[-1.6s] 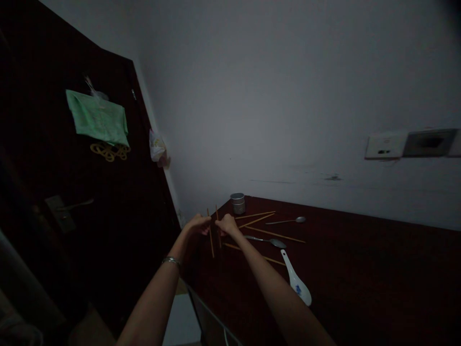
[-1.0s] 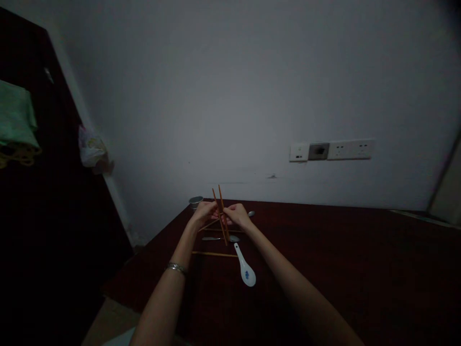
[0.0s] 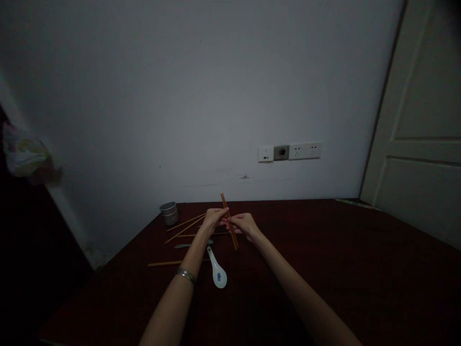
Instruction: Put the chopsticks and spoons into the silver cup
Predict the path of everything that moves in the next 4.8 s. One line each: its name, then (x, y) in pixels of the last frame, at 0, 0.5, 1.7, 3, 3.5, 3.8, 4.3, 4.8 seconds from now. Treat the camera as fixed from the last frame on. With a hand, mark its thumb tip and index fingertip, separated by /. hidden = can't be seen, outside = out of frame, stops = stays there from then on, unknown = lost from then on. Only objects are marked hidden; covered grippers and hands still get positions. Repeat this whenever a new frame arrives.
pair of dark wooden chopsticks: (230, 222) (242, 231) (260, 258) (261, 259) (261, 264) stops
left hand: (230, 209)/(228, 213) (243, 216)/(240, 219) (262, 242)/(258, 248) (261, 241)/(259, 247) (223, 204)/(222, 210) (187, 214)/(187, 216) (190, 228)/(189, 224) (188, 227)/(189, 227)
right hand: (228, 219)/(227, 222) (240, 229)/(239, 232) (260, 256)/(263, 263) (261, 247)/(268, 259) (250, 231)/(250, 236) (232, 227)/(230, 229) (234, 229)/(231, 231) (237, 231)/(234, 233)

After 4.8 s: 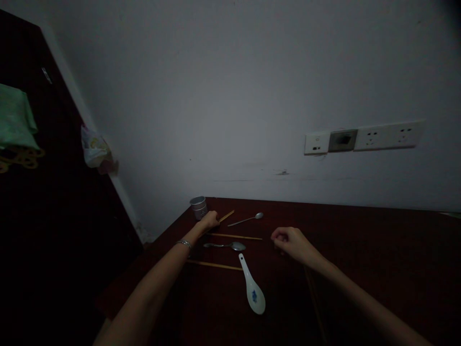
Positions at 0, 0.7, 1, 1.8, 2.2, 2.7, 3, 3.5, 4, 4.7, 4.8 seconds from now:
pair of light wooden chopsticks: (218, 222) (218, 222) (221, 206) (312, 212) (301, 220) (319, 232) (334, 251) (350, 290) (349, 298) (341, 295) (343, 296)
left hand: (217, 224)/(218, 224) (218, 226)/(218, 223) (223, 208)/(222, 209) (298, 203)/(295, 199) (295, 213)/(292, 209) (315, 232)/(316, 225) (330, 243)/(329, 239) (337, 266)/(328, 279) (338, 278)/(332, 285) (331, 276)/(323, 273) (333, 277)/(327, 275)
right hand: (277, 241)/(272, 243) (278, 244)/(273, 245) (276, 241)/(273, 243) (305, 237)/(290, 241) (303, 240)/(291, 244) (311, 257)/(308, 257) (324, 260)/(319, 265) (337, 289)/(344, 313) (350, 308)/(350, 310) (339, 318)/(345, 317) (342, 323)/(343, 317)

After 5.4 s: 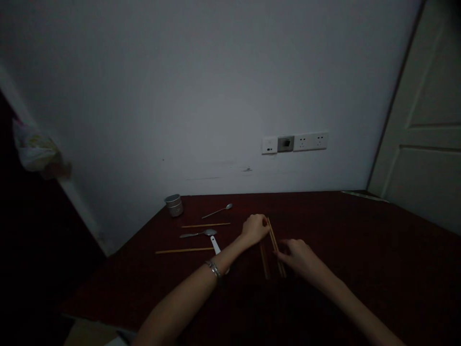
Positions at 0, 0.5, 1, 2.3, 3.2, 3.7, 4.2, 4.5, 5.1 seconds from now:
wooden chopstick: (185, 250) (185, 250) (185, 251) (173, 207) (241, 228) (250, 215) (264, 212) (270, 222) (293, 252)
wooden chopstick: (206, 225) (206, 225) (204, 225) (224, 202) (244, 229) (253, 221) (267, 214) (272, 222) (296, 252)
left hand: (267, 227)/(267, 225) (190, 224)/(192, 226) (181, 253)/(185, 249) (178, 205)/(179, 207) (247, 215)/(248, 218) (256, 206)/(256, 210) (267, 204)/(267, 207) (273, 212)/(274, 215) (285, 235)/(284, 235)
right hand: (277, 252)/(276, 250) (226, 216)/(223, 217) (205, 222)/(204, 222) (224, 204)/(224, 203) (248, 229)/(241, 231) (268, 217)/(262, 217) (274, 229)/(269, 229) (270, 231)/(268, 237) (293, 255)/(299, 262)

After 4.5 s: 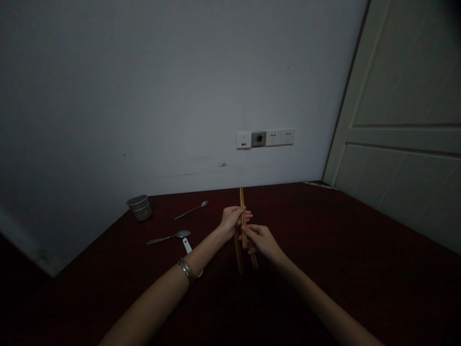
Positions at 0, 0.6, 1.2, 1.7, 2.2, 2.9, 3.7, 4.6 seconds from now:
wooden chopstick: (242, 218) (264, 244) (261, 240) stops
wooden chopstick: (244, 218) (266, 244) (263, 240) stops
white ceramic spoon: (188, 247) (188, 247) (188, 247) (188, 247) (188, 247) (188, 247) (208, 241) (268, 223)
left hand: (246, 208)/(247, 211) (257, 229)/(257, 229) (260, 231)/(262, 231) (261, 231)/(260, 229) (259, 231)/(260, 230) (190, 228)/(186, 232) (208, 220)/(204, 228) (231, 192)/(232, 192)
right hand: (242, 227)/(241, 233) (264, 247)/(270, 253) (260, 244)/(264, 248) (260, 244)/(266, 249) (260, 243)/(263, 247) (257, 227)/(264, 235) (238, 225)/(240, 231) (262, 210)/(268, 215)

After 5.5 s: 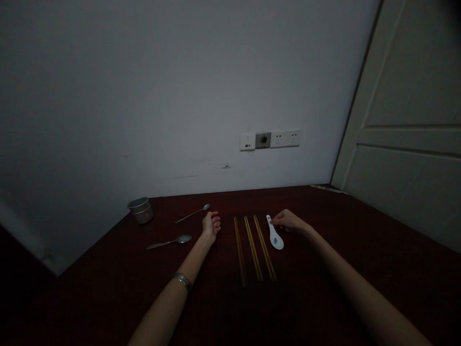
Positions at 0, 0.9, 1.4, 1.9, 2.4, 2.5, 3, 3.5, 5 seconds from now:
large metal spoon: hidden (171, 243) (171, 241) (209, 205) (251, 208) (253, 207) (284, 209) (296, 215) (269, 197)
left hand: (214, 214)/(217, 213) (167, 245)/(169, 239) (170, 244)/(167, 243) (210, 203)/(211, 204) (251, 206)/(252, 207) (254, 206)/(255, 208) (230, 200)/(233, 202) (227, 197)/(229, 202) (272, 198)/(272, 198)
right hand: (268, 222)/(275, 227) (252, 212)/(256, 221) (255, 216)/(259, 225) (245, 215)/(246, 220) (250, 210)/(250, 215) (254, 210)/(253, 213) (283, 209)/(283, 212) (295, 215)/(294, 218) (270, 189)/(267, 192)

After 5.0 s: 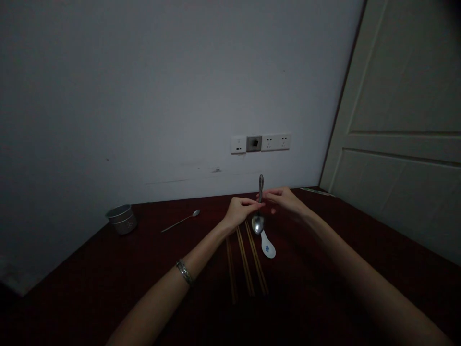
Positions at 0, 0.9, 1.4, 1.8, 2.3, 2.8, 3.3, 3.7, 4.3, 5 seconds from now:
large metal spoon: (259, 206) (277, 232) (277, 237) (276, 235) (278, 237) stops
slim long-handled metal spoon: (182, 221) (182, 221) (182, 221) (182, 221) (182, 221) (182, 221) (182, 221) (182, 221) (184, 221) (187, 209)
left hand: (263, 206)/(263, 206) (197, 214)/(200, 220) (198, 216)/(200, 222) (199, 216)/(201, 222) (199, 216)/(201, 223) (199, 217)/(201, 223) (199, 217)/(201, 223) (177, 217)/(176, 216) (180, 225)/(181, 225) (186, 212)/(185, 215)
right hand: (261, 196)/(258, 199) (273, 222)/(274, 224) (271, 227)/(274, 229) (272, 228)/(275, 229) (273, 228)/(276, 229) (273, 228)/(275, 230) (274, 228)/(276, 231) (279, 218)/(281, 224) (273, 219)/(273, 223) (283, 215)/(283, 220)

